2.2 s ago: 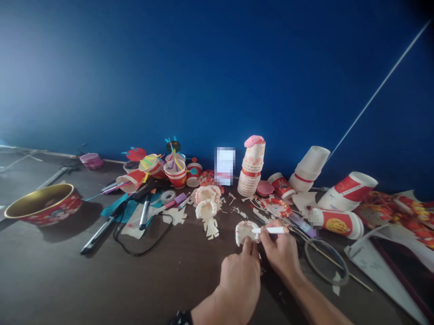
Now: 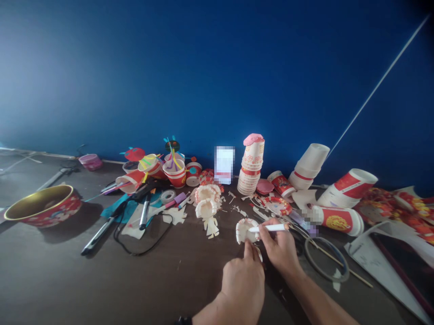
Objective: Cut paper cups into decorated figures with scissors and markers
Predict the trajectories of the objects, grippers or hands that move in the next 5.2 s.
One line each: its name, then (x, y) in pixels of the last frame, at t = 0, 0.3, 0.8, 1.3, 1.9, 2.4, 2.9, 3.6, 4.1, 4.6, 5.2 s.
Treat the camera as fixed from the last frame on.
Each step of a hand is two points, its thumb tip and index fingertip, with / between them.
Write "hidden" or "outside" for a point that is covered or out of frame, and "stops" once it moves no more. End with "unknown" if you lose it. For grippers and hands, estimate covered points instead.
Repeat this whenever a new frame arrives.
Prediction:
white marker pen: (269, 228) (269, 228) (269, 227) (268, 228) (273, 227) (276, 227) (280, 227) (269, 229) stops

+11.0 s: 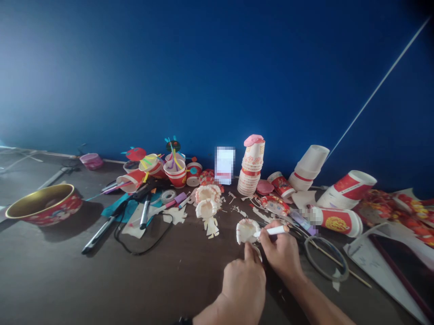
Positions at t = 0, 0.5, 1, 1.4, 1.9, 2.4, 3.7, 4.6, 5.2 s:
white marker pen: (271, 231) (273, 231) (272, 231) (272, 231) (266, 232) (265, 232) (266, 232) (263, 233) (261, 233)
right hand: (263, 229)/(264, 234) (265, 227)/(266, 234) (264, 228)/(266, 233) (264, 227)/(265, 232) (257, 230)/(260, 235) (256, 230)/(259, 234) (257, 230)/(260, 234) (255, 231)/(258, 235) (253, 232)/(255, 236)

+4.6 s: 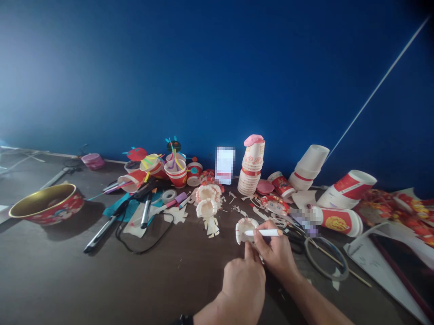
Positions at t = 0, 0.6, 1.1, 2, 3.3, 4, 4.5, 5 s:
white marker pen: (263, 233) (261, 232) (280, 221) (273, 221) (263, 228) stops
left hand: (253, 268)/(255, 252) (253, 267)/(255, 250) (261, 261)/(258, 249) (238, 217)/(236, 218) (247, 220)/(248, 234) (241, 214)/(242, 218) unknown
right hand: (255, 230)/(258, 235) (253, 231)/(256, 236) (273, 217)/(275, 222) (278, 218)/(279, 221) (264, 225)/(266, 237) (264, 225)/(264, 231) (263, 227)/(262, 227) (264, 225)/(264, 227)

